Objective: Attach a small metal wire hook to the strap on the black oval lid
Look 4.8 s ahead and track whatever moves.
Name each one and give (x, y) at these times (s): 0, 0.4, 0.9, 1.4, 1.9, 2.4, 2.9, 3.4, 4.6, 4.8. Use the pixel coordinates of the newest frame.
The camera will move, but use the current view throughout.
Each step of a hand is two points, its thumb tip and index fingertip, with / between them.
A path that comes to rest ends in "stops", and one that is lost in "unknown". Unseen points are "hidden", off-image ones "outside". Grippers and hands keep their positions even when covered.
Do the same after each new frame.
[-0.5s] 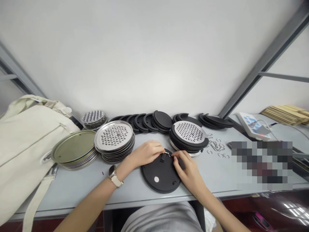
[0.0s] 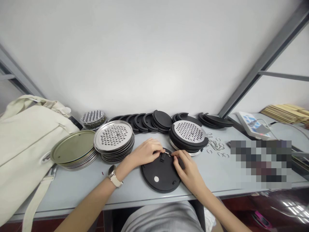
black oval lid with strap: (162, 171) (161, 171) (160, 168) (159, 164) (159, 164) (159, 164) (160, 167) stops
small metal wire hook: (168, 153) (166, 153) (164, 150) (161, 145) (159, 144) (159, 145) (157, 147) stops
left hand: (161, 151)/(164, 154) (160, 151)/(163, 155) (159, 149)/(163, 152) (157, 146)/(161, 148) (158, 146)/(159, 147) (157, 145)/(158, 147) (154, 147)/(157, 149) (155, 150)/(154, 155) (158, 149)/(157, 152) (159, 148)/(157, 151)
right hand: (175, 158)/(172, 158) (174, 158)/(172, 154) (169, 153)/(164, 144) (164, 143)/(157, 139) (162, 142)/(157, 143) (161, 142)/(158, 143) (159, 143)/(158, 147) (158, 145)/(154, 147) stops

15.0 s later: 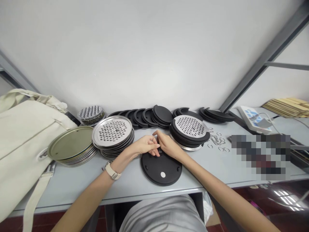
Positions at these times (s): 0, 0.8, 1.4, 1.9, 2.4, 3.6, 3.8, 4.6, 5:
small metal wire hook: (158, 142) (159, 142) hidden hidden hidden (155, 135) (157, 135) (163, 148) (164, 147)
left hand: (164, 145)/(157, 146) (164, 143)/(157, 145) (164, 142)/(160, 147) (165, 143)/(160, 146) (164, 143)/(160, 146) (158, 130)/(154, 136) (158, 129)/(155, 135) (160, 136)/(158, 138) (161, 142)/(159, 141)
right hand: (159, 139)/(153, 137) (157, 139)/(154, 138) (157, 133)/(155, 140) (158, 133)/(153, 140) (158, 131)/(152, 139) (156, 135)/(157, 140) (155, 138)/(155, 137) (167, 149)/(171, 155) (169, 151)/(172, 157)

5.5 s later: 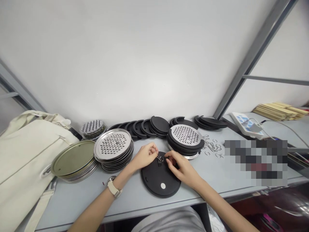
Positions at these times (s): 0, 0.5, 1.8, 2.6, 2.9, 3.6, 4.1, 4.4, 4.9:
right hand: (168, 161)/(166, 161) (168, 160)/(165, 161) (167, 161)/(166, 163) (162, 155)/(159, 154) (164, 155)/(158, 154) (163, 155)/(160, 159) (166, 157)/(158, 156) stops

